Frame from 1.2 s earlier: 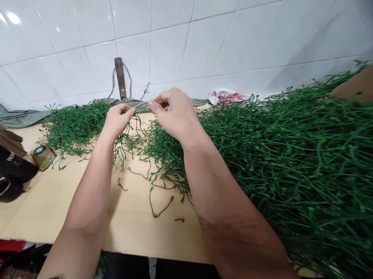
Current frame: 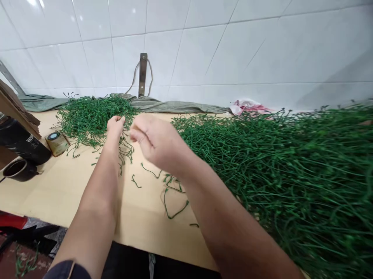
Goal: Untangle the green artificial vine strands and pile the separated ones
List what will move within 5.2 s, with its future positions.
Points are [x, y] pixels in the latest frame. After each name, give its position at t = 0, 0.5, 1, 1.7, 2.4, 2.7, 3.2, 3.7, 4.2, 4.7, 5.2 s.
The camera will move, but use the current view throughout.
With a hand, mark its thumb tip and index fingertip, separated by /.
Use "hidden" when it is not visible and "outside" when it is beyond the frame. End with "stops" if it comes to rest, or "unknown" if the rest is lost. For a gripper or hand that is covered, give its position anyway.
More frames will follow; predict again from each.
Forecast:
green artificial vine strand: [150, 123] [155, 118] [165, 117] [159, 117] [155, 115] [149, 119] [138, 111] [161, 119] [159, 115] [156, 111] [159, 117]
right hand: [137, 134]/[137, 143] [195, 112]/[199, 107] [168, 115]/[170, 119] [168, 117]/[173, 123] [164, 109]/[160, 119] [165, 108]/[163, 122] [223, 85]/[205, 91] [164, 117]/[166, 117] [165, 112]/[169, 116] [175, 96]/[172, 107] [163, 111]/[166, 116]

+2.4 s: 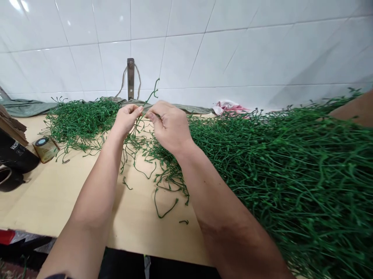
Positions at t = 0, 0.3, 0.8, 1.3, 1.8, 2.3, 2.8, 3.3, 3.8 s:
green artificial vine strand: [139, 118] [136, 121] [124, 114] [145, 121] [143, 118] [140, 114] [143, 119] stops
left hand: [144, 106]/[139, 114] [133, 112]/[130, 118] [124, 94]/[128, 104] [156, 109]/[155, 115] [155, 101]/[154, 103] [149, 93]/[146, 106] [153, 101]/[148, 106] [152, 101]/[146, 108] [153, 107]/[149, 110]
right hand: [146, 112]/[144, 121] [145, 111]/[144, 125] [192, 90]/[181, 94] [147, 119]/[150, 119] [149, 114]/[152, 118] [155, 100]/[154, 109] [146, 114]/[149, 119] [142, 108]/[148, 115] [150, 118]/[159, 125]

